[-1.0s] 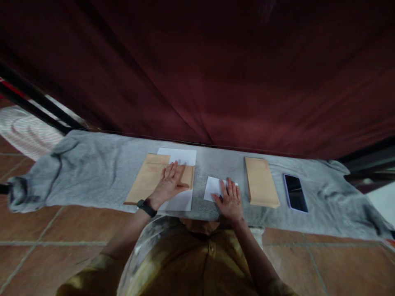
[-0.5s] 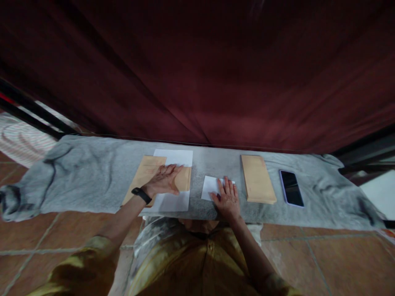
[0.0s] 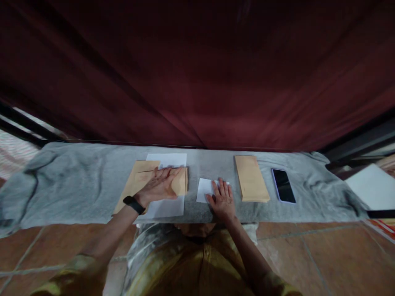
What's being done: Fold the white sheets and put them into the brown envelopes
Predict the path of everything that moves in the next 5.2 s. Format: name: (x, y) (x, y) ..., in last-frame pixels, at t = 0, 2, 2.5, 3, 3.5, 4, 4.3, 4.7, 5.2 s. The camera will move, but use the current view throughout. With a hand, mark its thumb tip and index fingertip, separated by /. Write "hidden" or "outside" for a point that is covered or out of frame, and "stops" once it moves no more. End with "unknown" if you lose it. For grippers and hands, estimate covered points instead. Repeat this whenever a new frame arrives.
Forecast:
brown envelope: (164, 181) (173, 193) (175, 193) (177, 191) (175, 190) (175, 188) (175, 188) (172, 186) (168, 189)
left hand: (175, 196)/(180, 170) (188, 206)/(194, 182) (184, 206)/(193, 182) (175, 202)/(185, 179) (173, 202)/(181, 177) (174, 204)/(183, 178) (173, 203)/(184, 177) (171, 202)/(177, 174) (165, 204)/(173, 177)
right hand: (209, 196)/(214, 183) (196, 189)/(195, 190) (190, 186)/(187, 186) (195, 185)/(189, 186) (208, 194)/(208, 183) (214, 194)/(216, 182) (218, 194)/(222, 182) (224, 195)/(234, 184) (225, 194)/(227, 190)

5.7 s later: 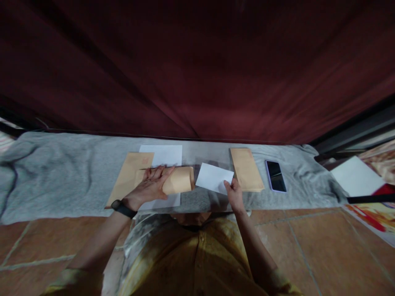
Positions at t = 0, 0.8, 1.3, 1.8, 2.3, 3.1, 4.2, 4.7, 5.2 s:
brown envelope: (165, 181) (166, 180) (169, 180) (174, 182) (177, 183) (173, 183) (194, 168) (203, 169) (202, 169)
small folded white sheet: (214, 178) (207, 181) (202, 181) (201, 183) hidden hidden hidden hidden hidden
left hand: (165, 195)/(173, 168) (165, 195)/(174, 168) (168, 195)/(178, 169) (172, 196)/(181, 170) (173, 198)/(183, 171) (189, 201)/(196, 184) (197, 197)/(208, 190) (209, 199)/(214, 194) (209, 200)/(215, 192)
right hand: (225, 181)/(225, 182) (218, 182)/(216, 184) (210, 182)/(209, 185) (204, 184)/(201, 187) (201, 185)/(199, 187) (202, 184)/(201, 184) (213, 181)/(214, 183) (216, 190)/(216, 192) (218, 188)/(215, 187)

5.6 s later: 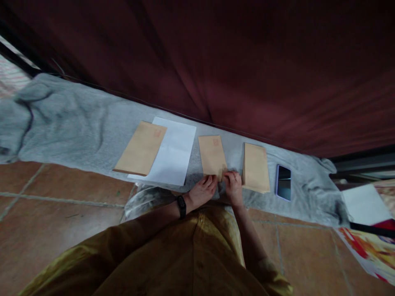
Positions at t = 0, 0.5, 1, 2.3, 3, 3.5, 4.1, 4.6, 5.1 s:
brown envelope: (212, 157) (214, 157) (214, 157) (214, 158) (215, 157) (217, 155) (224, 157) (255, 162) (259, 166)
left hand: (211, 188)/(217, 181) (211, 196)/(212, 182) (207, 197)/(210, 181) (204, 189)/(209, 184) (213, 178)/(211, 176) (220, 178)/(219, 175) (221, 181)/(216, 182) (247, 181)/(242, 180) (250, 182)/(247, 178)
right hand: (227, 178)/(223, 176) (210, 185)/(211, 171) (221, 179)/(227, 167) (215, 188)/(217, 175) (213, 187)/(218, 174) (222, 182)/(222, 169) (230, 179)/(226, 179) (266, 184)/(261, 185) (270, 186)/(268, 186)

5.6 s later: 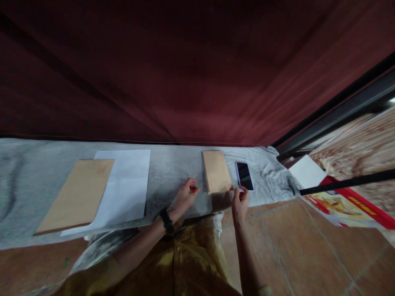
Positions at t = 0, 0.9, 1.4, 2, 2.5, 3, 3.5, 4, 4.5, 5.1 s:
white paper sheet: (123, 187) (121, 187) (168, 193) (166, 184) (160, 164) (164, 188) (164, 185) (164, 188) (164, 191) (164, 185)
left hand: (202, 189)/(199, 185) (74, 210)/(50, 203) (72, 199)/(66, 189) (144, 177)/(142, 177) (122, 166)/(122, 164) (129, 202)/(146, 193) (178, 199)/(183, 187) (148, 204)/(149, 187) (131, 229)/(150, 210) (138, 210)/(148, 205)
right hand: (235, 187)/(237, 186) (136, 188)/(138, 190) (185, 191)/(189, 188) (180, 172)/(183, 170) (187, 163)/(187, 160) (189, 207)/(178, 194) (189, 211)/(178, 197) (192, 210)/(179, 197) (195, 209)/(179, 200) (190, 201)/(184, 198)

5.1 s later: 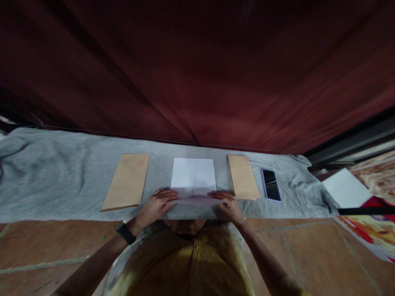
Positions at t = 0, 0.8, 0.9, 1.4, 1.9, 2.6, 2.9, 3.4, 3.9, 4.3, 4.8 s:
white paper sheet: (193, 183) (195, 173) (195, 174) (194, 183) (195, 181) (195, 177) stops
left hand: (172, 203)/(180, 199) (176, 176)/(174, 178) (176, 176)/(174, 179) (178, 198)/(180, 196) (178, 195)/(179, 196) (178, 180)/(175, 180) (180, 180)/(176, 182) (179, 180)/(174, 178) (185, 183)/(188, 174) (199, 193)/(197, 179) (193, 196)/(194, 183)
right hand: (217, 201)/(212, 198) (214, 177)/(213, 179) (215, 176)/(213, 180) (212, 198)/(210, 195) (213, 194)/(212, 194) (214, 181)/(215, 182) (213, 180)/(215, 182) (213, 179)/(216, 181) (213, 180)/(215, 175) (213, 180)/(216, 175) (187, 180)/(189, 170)

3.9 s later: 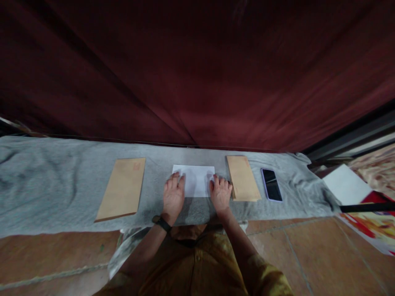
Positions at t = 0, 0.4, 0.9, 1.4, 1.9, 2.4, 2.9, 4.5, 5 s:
white paper sheet: (193, 181) (193, 180) (192, 181) (193, 181) (195, 181) (192, 181) (192, 180) (195, 189) (191, 189)
left hand: (184, 187)/(187, 178) (198, 196)/(196, 182) (192, 200)/(193, 187) (187, 192)/(181, 179) (189, 180)/(183, 168) (178, 190)/(173, 177) (176, 191)/(173, 178) (189, 192)/(187, 178) (179, 199)/(178, 186)
right hand: (212, 183)/(215, 177) (213, 183)/(215, 177) (185, 184)/(187, 173) unknown

